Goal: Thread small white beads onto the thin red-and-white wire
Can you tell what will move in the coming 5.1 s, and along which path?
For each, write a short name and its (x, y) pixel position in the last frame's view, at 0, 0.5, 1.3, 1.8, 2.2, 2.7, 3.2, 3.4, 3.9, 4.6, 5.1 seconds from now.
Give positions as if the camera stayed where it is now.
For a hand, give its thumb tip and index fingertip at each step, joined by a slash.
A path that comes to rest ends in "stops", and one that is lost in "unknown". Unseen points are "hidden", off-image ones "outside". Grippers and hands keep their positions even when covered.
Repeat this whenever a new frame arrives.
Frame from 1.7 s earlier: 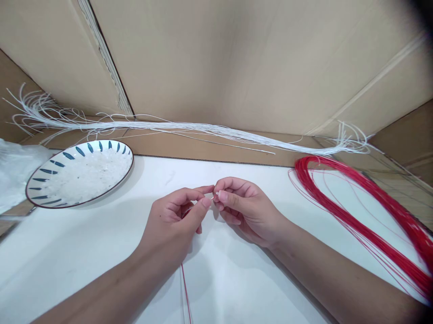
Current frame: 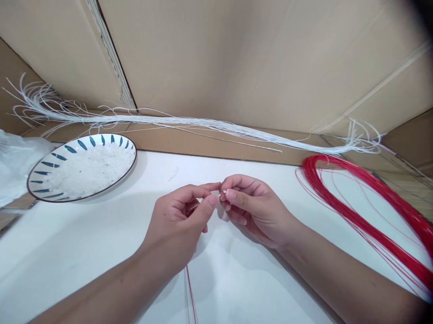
thin red-and-white wire: (187, 271) (188, 272) (188, 272) (189, 273) (192, 271) (192, 271) (195, 273) (211, 266) (196, 256) (188, 259) (188, 259)
small white bead: (225, 192) (221, 197) (222, 196) (221, 197) (220, 197) (219, 199) hidden hidden hidden hidden hidden
left hand: (215, 193)/(218, 206) (223, 196)/(225, 204) (220, 195)/(223, 206) (219, 195)/(222, 207) (218, 193)/(220, 206) (217, 195)/(218, 209) (223, 196)/(209, 198) (221, 202)/(212, 195) (216, 196)/(214, 198) (214, 190)/(211, 200) (215, 191)/(210, 201)
right hand: (224, 190)/(226, 195) (220, 194)/(223, 193) (222, 194)/(224, 195) (221, 195)/(223, 197) (217, 199)/(230, 191) (215, 201)/(222, 184) (226, 193)/(223, 204) (231, 188)/(226, 199) (221, 188)/(221, 196) (219, 191)/(219, 197) (233, 173)/(227, 173)

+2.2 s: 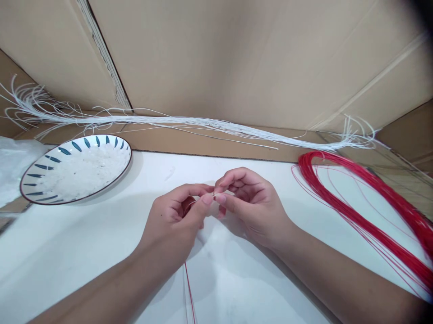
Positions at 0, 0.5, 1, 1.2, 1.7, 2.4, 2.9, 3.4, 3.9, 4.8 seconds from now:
thin red-and-white wire: (186, 270) (186, 270) (188, 272) (204, 264) (191, 255) (183, 258) (183, 258) (185, 268) (186, 260) (185, 261)
small white bead: hidden hidden hidden hidden hidden hidden hidden (219, 199) (224, 183) (221, 187)
left hand: (212, 192)/(215, 204) (212, 194)/(213, 207) (218, 194)/(203, 197) (216, 200)/(207, 193) (210, 195)/(210, 196) (209, 189)/(206, 199) (209, 190)/(206, 200) (218, 199)/(213, 208) (213, 192)/(209, 201) (211, 193)/(206, 204)
right hand: (211, 197)/(224, 190) (210, 200)/(216, 183) (219, 192)/(218, 203) (224, 186)/(220, 197) (215, 187)/(216, 194) (213, 190)/(214, 196) (228, 171)/(223, 172) (221, 200)/(213, 202) (223, 180)/(224, 182) (221, 187)/(220, 184)

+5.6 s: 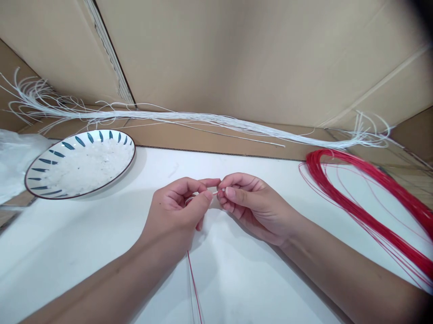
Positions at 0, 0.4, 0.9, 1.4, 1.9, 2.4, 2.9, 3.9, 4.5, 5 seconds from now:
thin red-and-white wire: (189, 261) (190, 261) (190, 261) (191, 269) (191, 270) (196, 264) (206, 272) (190, 256) (188, 260) (189, 253)
left hand: (211, 191)/(207, 205) (212, 191)/(208, 203) (213, 190)/(209, 203) (217, 193)/(216, 206) (219, 195)/(220, 205) (219, 191)/(218, 202) (225, 193)/(217, 186) (215, 186)/(209, 197) (214, 187)/(208, 198) (214, 186)/(206, 184)
right hand: (225, 189)/(226, 187) (224, 191)/(226, 189) (223, 190)/(227, 189) (225, 195)/(226, 189) (221, 196)/(225, 188) (220, 194)/(225, 194) (234, 188)/(228, 200) (220, 185)/(219, 196) (235, 213)/(227, 202) (233, 203)/(234, 199)

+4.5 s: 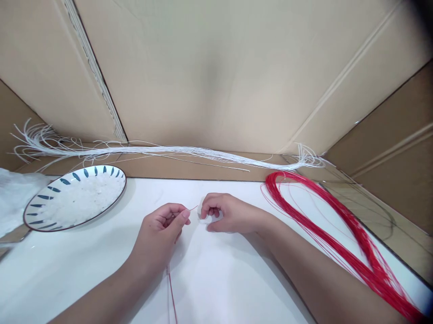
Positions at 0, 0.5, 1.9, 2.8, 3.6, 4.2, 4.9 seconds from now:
small white bead: hidden (207, 218) (198, 213) (195, 217) stops
left hand: (190, 209)/(187, 219) (190, 208)/(186, 208) (187, 217)/(182, 228) (191, 218)/(183, 229) (192, 217)/(190, 230) stops
right hand: (210, 230)/(204, 221) (207, 222)/(208, 219) (196, 214)/(198, 213) (195, 218)/(198, 214) stops

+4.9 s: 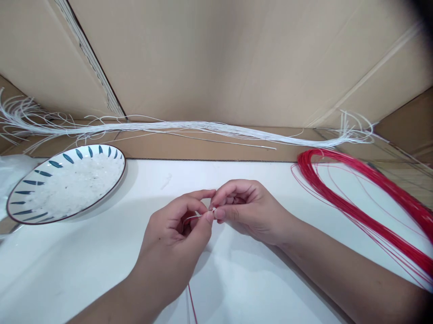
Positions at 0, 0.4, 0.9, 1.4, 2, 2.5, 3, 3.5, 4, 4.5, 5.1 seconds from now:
thin red-and-white wire: (189, 290) (190, 285) (191, 288) (195, 279) (191, 294) (187, 295) (188, 298) (189, 291) (189, 296) stops
small white bead: hidden hidden hidden hidden hidden (224, 213) (222, 200) (221, 199) (221, 203) stops
left hand: (211, 210)/(209, 227) (209, 205)/(214, 221) (208, 203)/(213, 222) (204, 210)/(204, 197) (212, 203)/(210, 213) (208, 206)/(207, 217) (208, 208)/(206, 227) (205, 208)/(200, 230) (208, 213)/(203, 231) stops
right hand: (212, 215)/(216, 205) (212, 211)/(214, 208) (212, 201)/(217, 207) (215, 196)/(219, 205) (211, 199)/(215, 206) (229, 216)/(227, 215) (218, 204)/(225, 202) (223, 200)/(216, 198) (221, 204)/(218, 202) (221, 207)/(219, 203) (219, 206)/(218, 204)

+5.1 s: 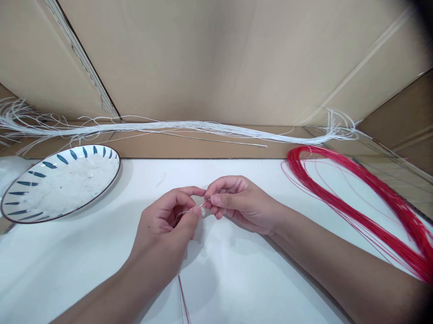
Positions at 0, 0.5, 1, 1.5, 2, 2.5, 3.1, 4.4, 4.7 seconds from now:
left hand: (199, 206)/(196, 221) (199, 205)/(195, 219) (204, 200)/(204, 212) (204, 202)/(205, 213) (204, 203)/(205, 214) (202, 203)/(203, 215) stops
right hand: (208, 199)/(209, 198) (209, 200)/(208, 198) (207, 200)/(206, 196) (206, 200)/(205, 198) (205, 201)/(206, 200) (201, 206)/(203, 207) (204, 202)/(205, 198) (203, 202)/(205, 202) (203, 201)/(205, 202)

